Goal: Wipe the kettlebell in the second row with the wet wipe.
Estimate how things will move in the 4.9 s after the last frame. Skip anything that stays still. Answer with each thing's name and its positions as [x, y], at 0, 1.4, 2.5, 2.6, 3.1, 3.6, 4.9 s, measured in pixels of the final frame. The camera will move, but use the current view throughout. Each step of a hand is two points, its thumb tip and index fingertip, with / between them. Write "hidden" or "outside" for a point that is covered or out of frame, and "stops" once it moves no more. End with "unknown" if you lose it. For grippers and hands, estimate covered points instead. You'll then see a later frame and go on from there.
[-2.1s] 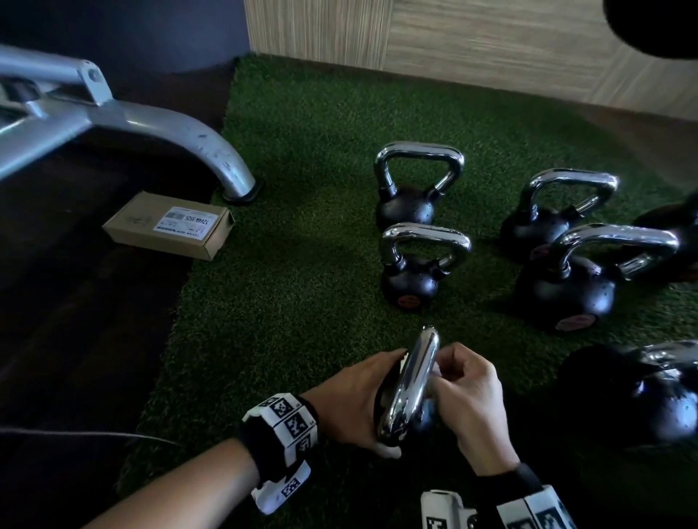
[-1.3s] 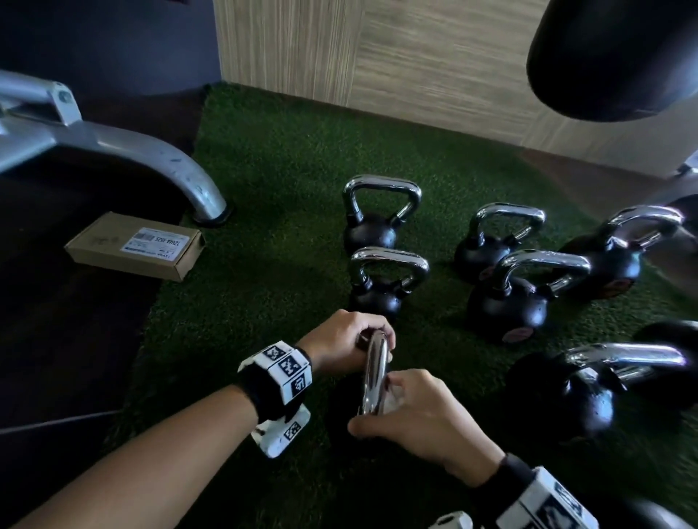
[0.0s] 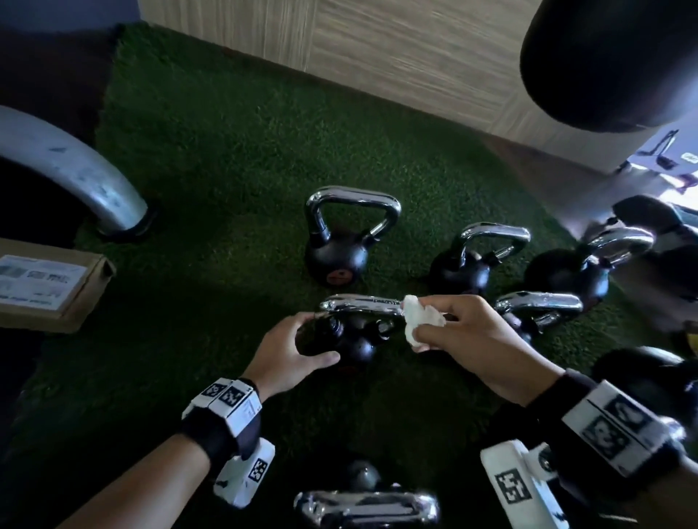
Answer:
white wet wipe: [421, 320] [408, 309] [404, 340] [391, 334] [370, 303] [371, 301] hidden
black kettlebell with chrome handle: [354, 330] [366, 313] [415, 264] [415, 264] [415, 264] [395, 302] [370, 321]
left hand: [336, 358]/[319, 318] [346, 336]/[343, 331] [350, 331]/[354, 355] [366, 320]/[382, 346] [370, 295]/[378, 289] [371, 294]/[375, 280] [325, 306]/[325, 299]
right hand: [415, 336]/[408, 329] [409, 308]/[407, 306] [400, 345]/[409, 330] [394, 338]/[404, 313] [404, 332]/[418, 277] [369, 337]/[369, 323] [390, 372]/[387, 358]

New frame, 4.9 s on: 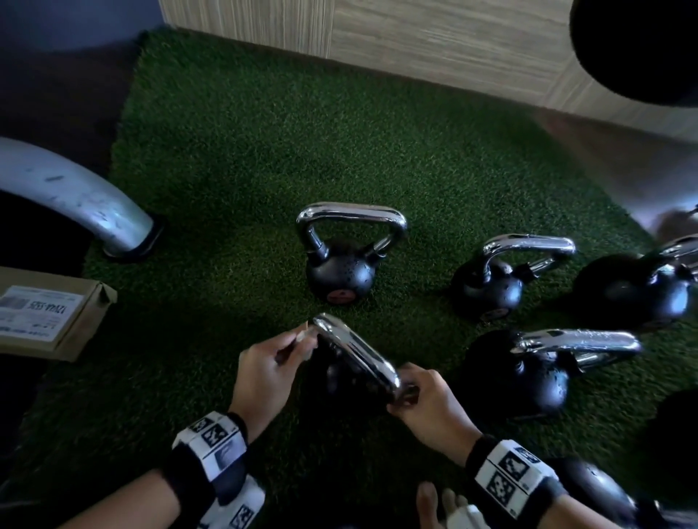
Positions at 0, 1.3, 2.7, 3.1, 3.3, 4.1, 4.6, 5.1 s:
white wet wipe: hidden [348, 369] [344, 332] [397, 313] [377, 330] [369, 307] [356, 328] [334, 367]
black kettlebell with chrome handle: [351, 368] [355, 368] [346, 378] [349, 370] [353, 366] [346, 360] [340, 351] [325, 347]
left hand: [311, 340]/[313, 330] [348, 374]/[345, 360] [314, 312]/[337, 336] [358, 440]/[331, 326] [373, 405]/[338, 320] [349, 403]/[342, 327] [347, 389]/[359, 316] [344, 389]/[351, 373]
right hand: [390, 409]/[384, 397] [349, 380]/[344, 358] [339, 346]/[344, 319] [392, 316]/[396, 301] [365, 338]/[364, 331] [364, 311]/[357, 298] [352, 336]/[352, 323] [331, 378]/[330, 362]

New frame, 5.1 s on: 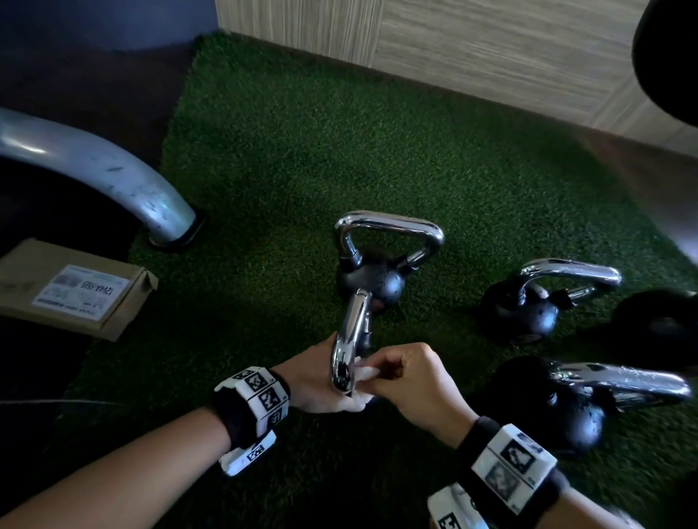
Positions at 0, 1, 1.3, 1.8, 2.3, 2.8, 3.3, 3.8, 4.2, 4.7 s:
white wet wipe: [361, 376] [389, 358] [392, 356] [381, 335] [385, 350] [390, 370] [430, 357] [436, 365] [461, 252] [408, 208]
black kettlebell with chrome handle: [351, 354] [365, 374] [366, 374] [368, 376] [365, 379] [365, 376] [374, 366] [375, 368] [380, 372] [380, 372]
left hand: [367, 399]/[375, 384] [364, 417]/[379, 335] [362, 420]/[384, 339] [362, 423]/[373, 333] [346, 425]/[382, 340] [382, 345]/[404, 335] [353, 363]/[348, 342] [338, 371]/[349, 347] [356, 290]/[333, 260] [392, 269]/[357, 262]
right hand: [357, 387]/[358, 370] [381, 363]/[365, 352] [381, 366]/[371, 352] [382, 345]/[387, 343] [390, 363]/[389, 361] [341, 394]/[364, 372] [413, 368]/[404, 343] [416, 374]/[410, 338] [448, 262]/[439, 235] [406, 209]/[405, 195]

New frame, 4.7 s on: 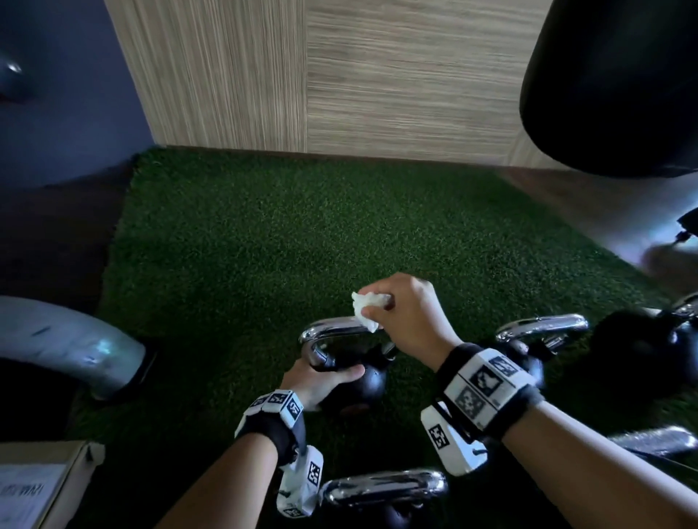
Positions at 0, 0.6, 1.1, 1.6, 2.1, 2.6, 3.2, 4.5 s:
white wet wipe: [370, 309] [397, 317] [406, 349] [395, 344] [355, 335] [360, 322] [300, 338] [338, 324]
left hand: [369, 369]/[331, 362] [367, 373]/[332, 364] [357, 368]/[333, 368] [350, 352]/[359, 374] [349, 316]/[371, 328] [360, 323]/[366, 318] [296, 340]/[296, 330] [336, 321]/[334, 335]
right hand: [368, 310]/[363, 295] [402, 316]/[393, 317] [406, 351]/[400, 342] [402, 348]/[399, 335] [363, 331]/[367, 322] [375, 370]/[375, 349] [371, 372]/[372, 349] [375, 380]/[378, 375]

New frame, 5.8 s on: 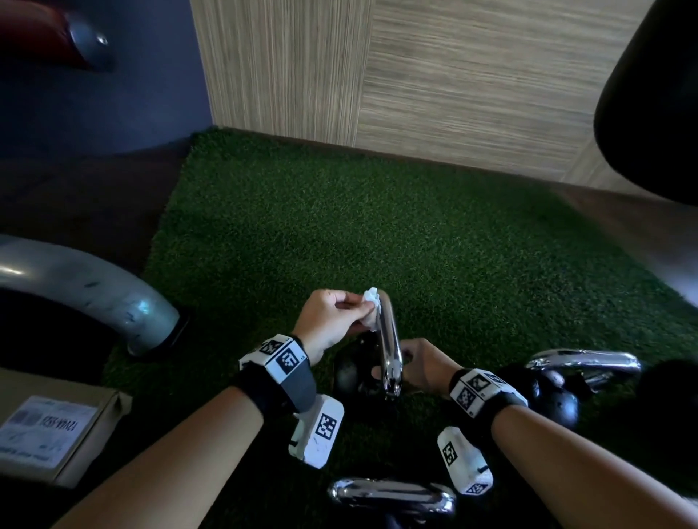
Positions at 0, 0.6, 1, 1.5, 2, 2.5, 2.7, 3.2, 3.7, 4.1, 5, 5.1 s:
white wet wipe: [371, 308] [383, 373] [382, 392] [350, 331] [373, 320] [420, 318] [407, 325] [391, 323] [392, 309] [389, 298] [355, 346] [356, 350]
black kettlebell with chrome handle: [371, 356] [378, 350] [376, 353] [372, 364] [372, 364] [380, 359] [380, 358] [375, 360] [375, 360] [372, 353] [355, 344] [354, 346]
left hand: [373, 307]/[371, 307] [385, 381]/[381, 375] [379, 404]/[384, 401] [349, 336]/[342, 334] [368, 321]/[373, 327] [394, 429]/[356, 327] [395, 406]/[352, 331] [372, 408]/[367, 334] [385, 411]/[364, 330] [380, 405]/[368, 332] [362, 388]/[367, 337] [359, 388]/[364, 337]
right hand: [376, 372]/[381, 370] [385, 371]/[388, 365] [383, 375]/[384, 367] [403, 320]/[398, 297] [371, 334]/[376, 309] [421, 328]/[422, 313] [411, 330]/[409, 324] [378, 333]/[382, 328] [384, 320]/[382, 318] [390, 303]/[383, 297] [356, 351]/[359, 342] [356, 356]/[359, 348]

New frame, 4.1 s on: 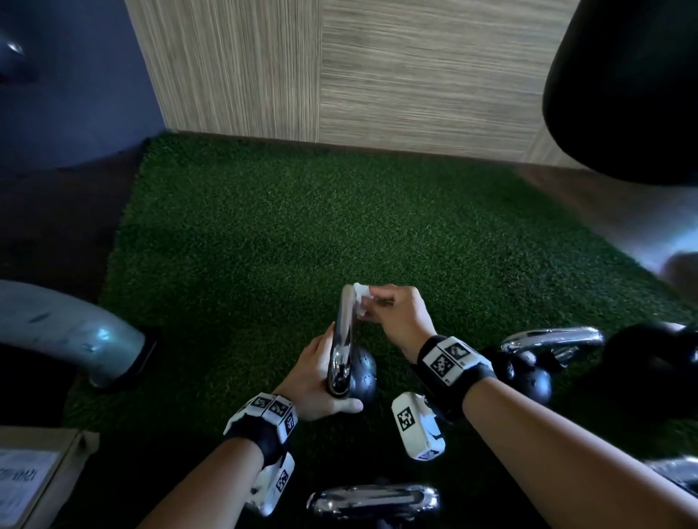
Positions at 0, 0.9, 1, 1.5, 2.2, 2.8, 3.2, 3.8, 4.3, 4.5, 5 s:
white wet wipe: [361, 298] [330, 352] [332, 356] [341, 364] [350, 354] [366, 314] [363, 308] [358, 299] [353, 291] [371, 297] hidden
black kettlebell with chrome handle: [350, 354] [332, 348] [332, 349] [339, 353] [345, 357] [348, 359] [349, 360] [351, 365] [349, 367] [355, 368] [356, 367]
left hand: [362, 407]/[344, 333] [343, 391]/[343, 339] [340, 392]/[341, 339] [350, 404]/[348, 347] [352, 413]/[354, 338] [354, 417]/[344, 331] [358, 418]/[341, 328] [350, 426]/[341, 331] [369, 383]/[342, 367] [344, 380]/[349, 359] [340, 342]/[331, 337]
right hand: [363, 303]/[355, 298] [332, 357]/[334, 348] [332, 362]/[334, 353] [341, 359]/[333, 359] [348, 357]/[340, 350] [359, 325]/[362, 321] [363, 319]/[365, 317] [366, 329]/[362, 326] [369, 327]/[351, 312] [370, 333]/[376, 325] [391, 337]/[395, 329]

